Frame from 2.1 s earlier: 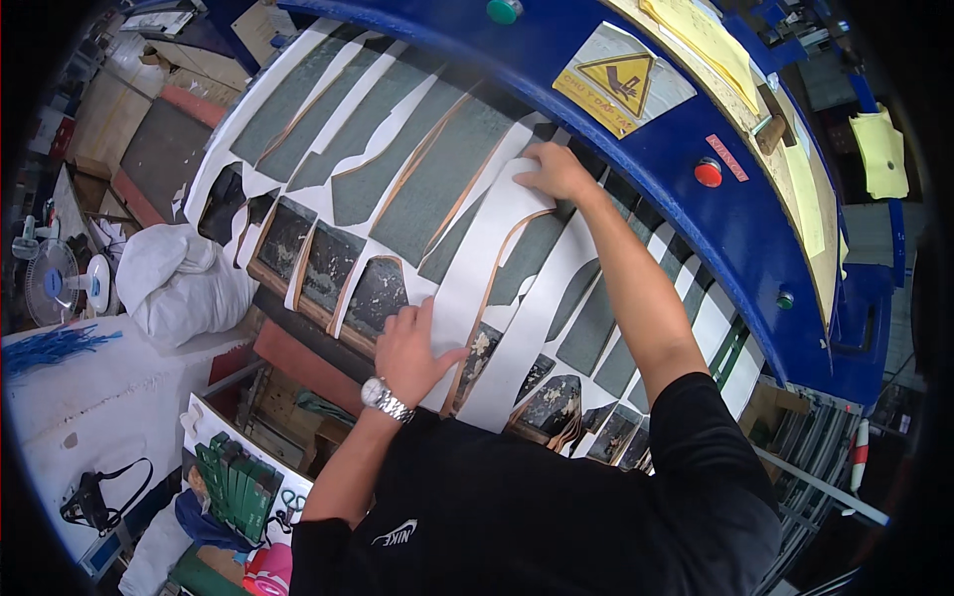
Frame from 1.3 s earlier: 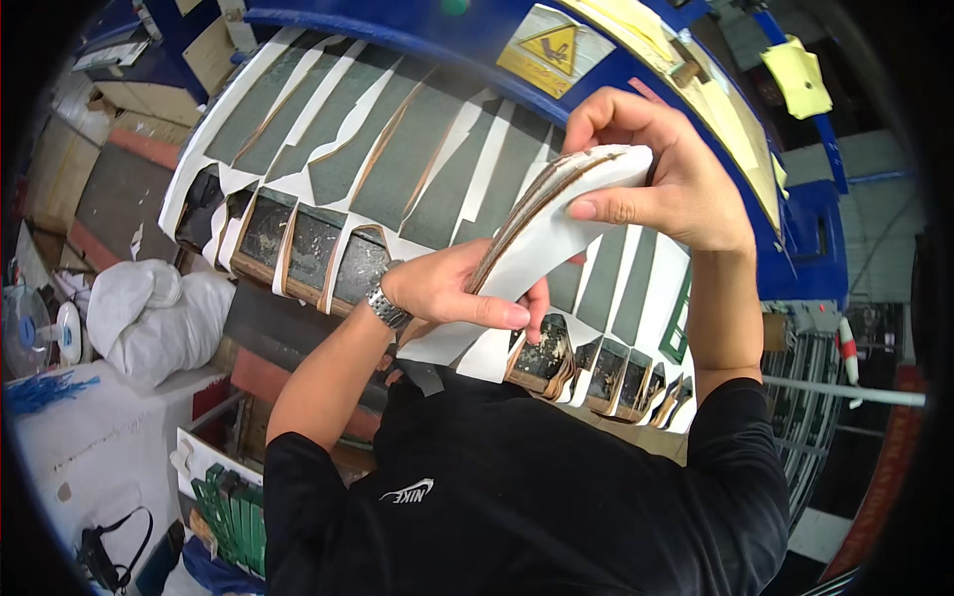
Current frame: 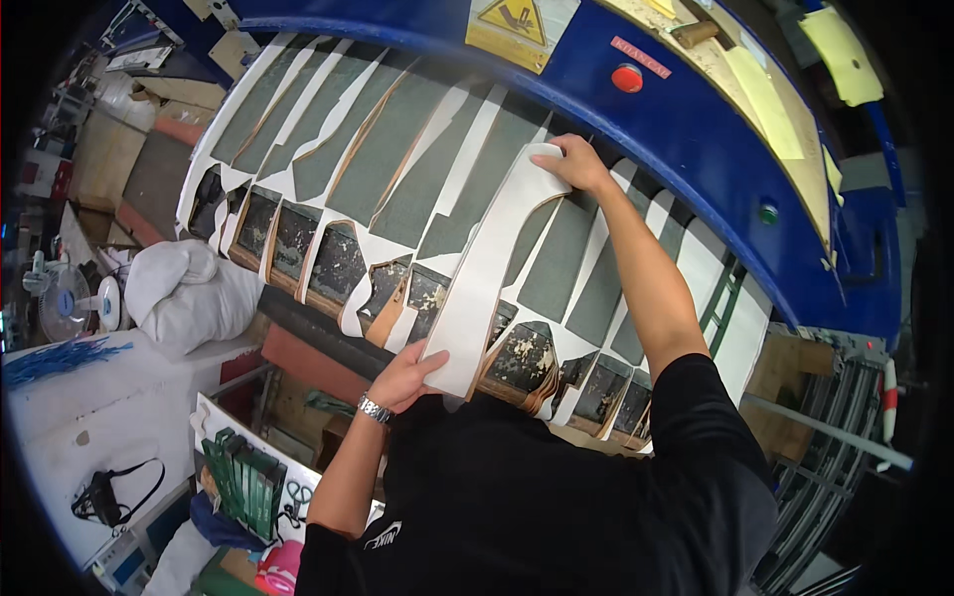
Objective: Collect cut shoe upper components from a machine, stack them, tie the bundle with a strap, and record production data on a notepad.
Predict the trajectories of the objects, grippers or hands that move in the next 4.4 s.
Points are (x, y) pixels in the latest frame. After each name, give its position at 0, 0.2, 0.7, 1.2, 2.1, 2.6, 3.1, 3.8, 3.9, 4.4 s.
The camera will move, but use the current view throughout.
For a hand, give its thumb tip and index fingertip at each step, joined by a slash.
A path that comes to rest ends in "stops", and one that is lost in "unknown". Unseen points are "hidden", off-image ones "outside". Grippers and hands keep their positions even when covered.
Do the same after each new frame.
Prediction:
stack of white cut shoe pieces: (486, 265) (480, 264) (486, 274) (389, 492) (355, 559) (360, 536) (360, 536) hidden hidden hidden
green metal cutting die: (723, 302) (723, 302) (723, 302) hidden hidden hidden hidden (726, 328) (721, 327) (704, 318)
left hand: (448, 353)/(458, 344) (444, 355)/(447, 354) (451, 326)/(423, 272) (442, 513)/(462, 465) (386, 528)/(384, 517) (392, 512)/(391, 498) (422, 506)/(422, 498) (612, 384)/(611, 368) (638, 375)/(643, 357) (655, 365)/(663, 344)
right hand: (535, 165)/(544, 153) (528, 165)/(541, 149) (538, 184)/(550, 164) (368, 591)/(307, 556) (324, 590)/(319, 589) (337, 567)/(330, 569) (402, 456)/(398, 447) (724, 324)/(726, 314) (720, 322)/(720, 312) (707, 308)/(708, 295)

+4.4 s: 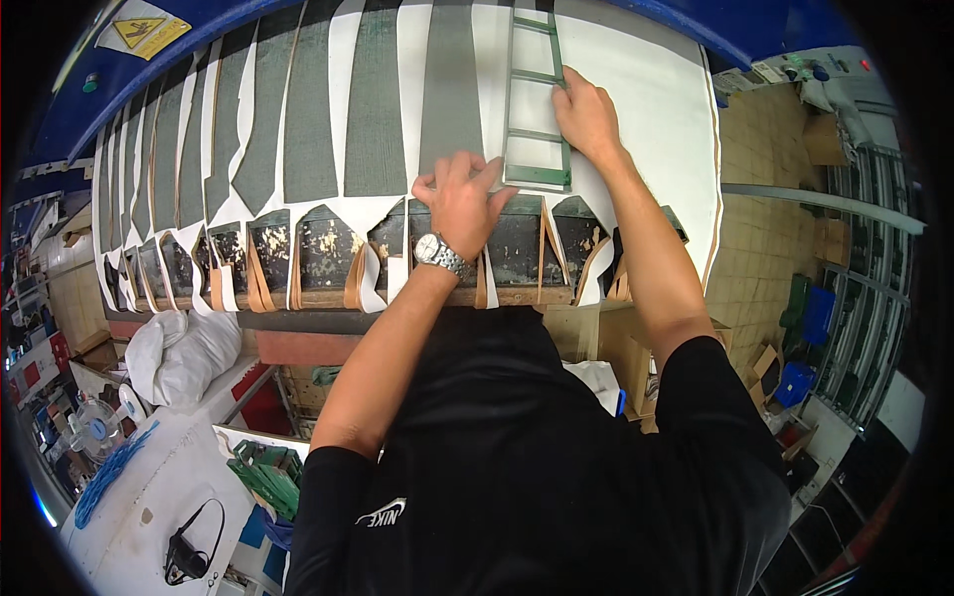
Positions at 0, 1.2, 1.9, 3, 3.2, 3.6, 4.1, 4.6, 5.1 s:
green metal cutting die: (537, 101) (542, 96) (530, 94) (527, 40) (527, 40) (527, 40) (527, 40) (527, 40) (528, 84)
sliding cutting board with white sheet: (365, 164) (365, 164) (365, 164) (366, 93) (367, 81) (357, 96) (360, 99) (362, 112) (367, 170)
left hand: (507, 193)/(500, 163) (509, 195)/(502, 171) (505, 190)/(497, 163) (447, 190)/(436, 167) (447, 156)/(435, 135) (442, 146)/(431, 128) (440, 145)/(426, 124) (438, 187)/(426, 169) (485, 155)/(490, 151)
right hand: (558, 90)/(559, 76) (565, 90)/(562, 68) (552, 87)/(556, 65) outside outside (536, 96)/(552, 97) (537, 152)/(553, 130) (542, 195)/(556, 170) (518, 191)/(522, 140)

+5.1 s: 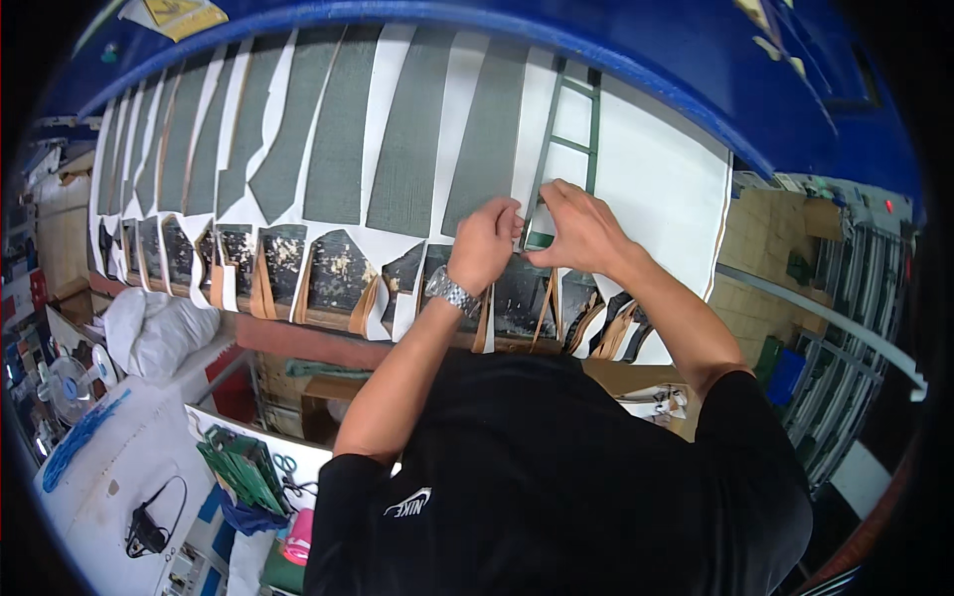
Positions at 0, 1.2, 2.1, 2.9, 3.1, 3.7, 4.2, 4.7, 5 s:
green metal cutting die: (568, 146) (601, 155) (667, 242) (667, 242) (667, 242) (680, 229) (663, 201) (654, 203) (648, 209)
long white cut shoe piece: hidden hidden (529, 233) (404, 217) (388, 212) stops
left hand: (513, 210)/(517, 205) (574, 187)/(598, 202) (500, 316)/(509, 305) (391, 333)/(382, 306) (366, 347)/(352, 321) (579, 289)/(583, 259) (590, 270)/(590, 247) (593, 269)/(596, 253) (596, 264)/(598, 250)
right hand: (536, 252)/(550, 202) (582, 278)/(593, 215) (607, 123)/(632, 113) (593, 92)/(615, 76) (685, 185)/(698, 184) (676, 187)/(671, 180) (655, 154)/(650, 157) (661, 158)/(655, 151) (666, 156)/(660, 146)

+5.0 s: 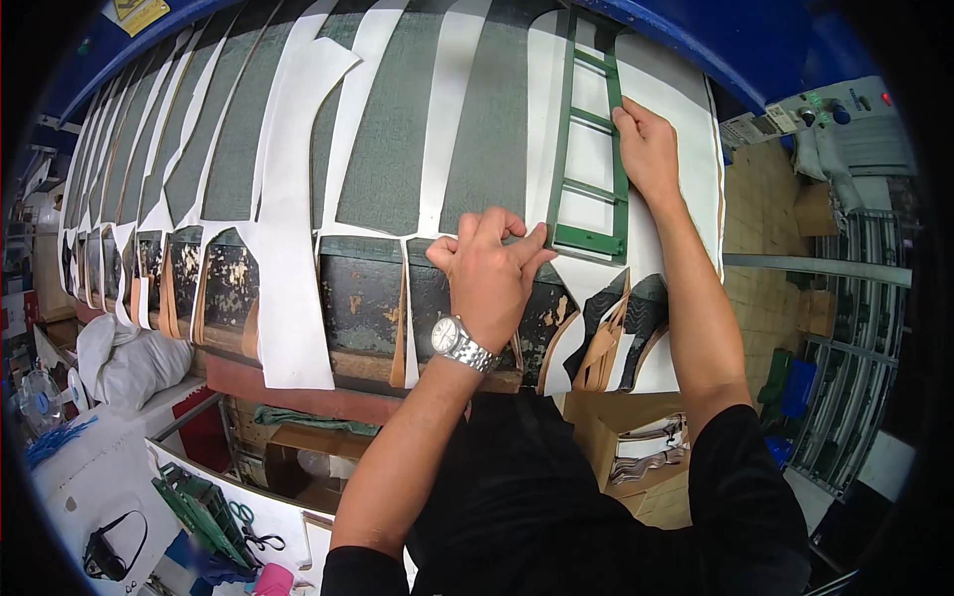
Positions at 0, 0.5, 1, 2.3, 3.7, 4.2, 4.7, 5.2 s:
green metal cutting die: (590, 142) (596, 150) (593, 143) (566, 193) (566, 193) (566, 193) (550, 159) (597, 135)
sliding cutting board with white sheet: (335, 186) (335, 186) (335, 186) (326, 207) (329, 211) (312, 232) (316, 221) (316, 221)
left hand: (545, 253)/(544, 233) (544, 260)/(543, 232) (541, 255)/(544, 234) (433, 374)/(432, 350) (444, 332)/(434, 308) (442, 331)/(435, 320) (484, 240)/(492, 235) (492, 231)/(495, 228)
right hand: (620, 109)/(612, 105) (603, 112)/(608, 112) (610, 138)/(611, 104) (408, 235)/(426, 167) (474, 344)/(484, 321) (499, 301)/(524, 245) (514, 213)/(534, 223) (581, 171)/(602, 191)

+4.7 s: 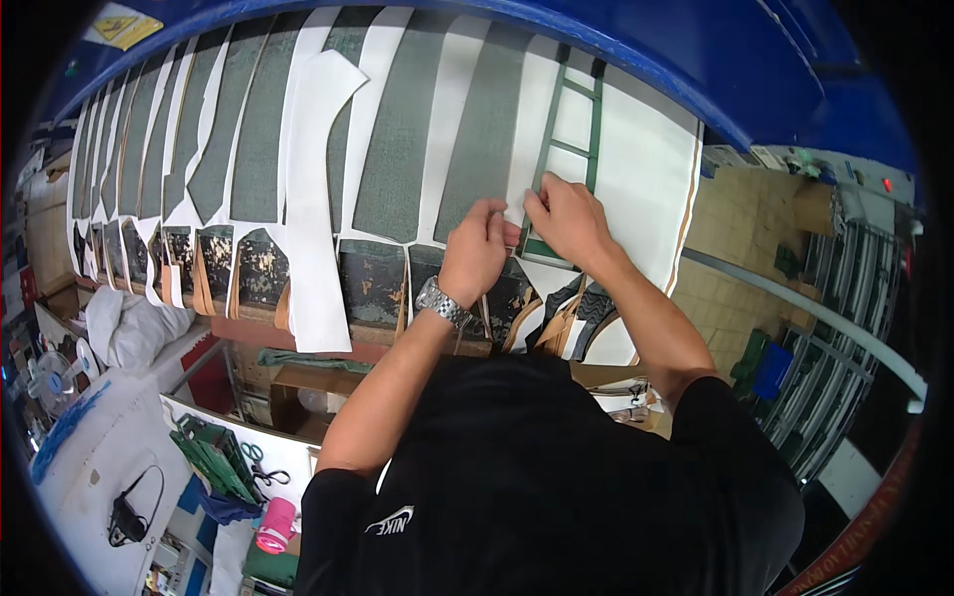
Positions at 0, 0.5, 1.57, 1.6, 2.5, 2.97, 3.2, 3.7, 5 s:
green metal cutting die: (569, 149) (620, 145) (640, 155) (643, 159) (622, 181) (622, 181) (622, 181) (622, 181) (658, 184)
long white cut shoe piece: hidden hidden (564, 188) (558, 199) (485, 319) (383, 356) (349, 285) (321, 200) (321, 200)
left hand: (498, 216)/(505, 209) (507, 212)/(510, 206) (530, 234)/(545, 242) (523, 249)/(537, 256) (429, 395)/(427, 392) (306, 495)/(314, 492) (292, 422)/(306, 419) (311, 351)/(305, 339) (591, 254)/(594, 233)
right hand: (529, 194)/(546, 203) (600, 175)/(616, 194) (622, 178)/(628, 192) (628, 185)/(637, 198) (555, 234)/(546, 217) (506, 214)/(507, 199) (449, 114)/(442, 106) (448, 60)/(455, 34) (664, 131)/(667, 126)

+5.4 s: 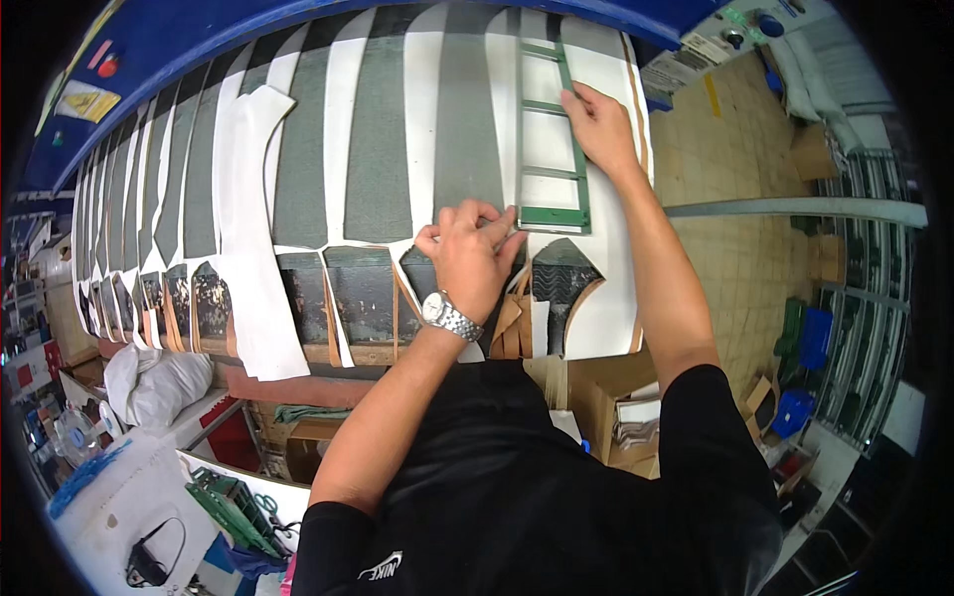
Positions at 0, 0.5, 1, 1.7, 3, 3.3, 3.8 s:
left hand: (519, 237)/(513, 214) (527, 225)/(524, 204) (524, 226)/(521, 209) (526, 224)/(523, 209) (529, 232)/(527, 212) (529, 237)/(526, 215) (420, 320)/(403, 290)
right hand: (565, 96)/(567, 89) (579, 85)/(581, 73) (574, 84)/(580, 77) (576, 82)/(580, 72) (582, 89)/(583, 78) (580, 95)/(581, 85) (576, 143)/(594, 120)

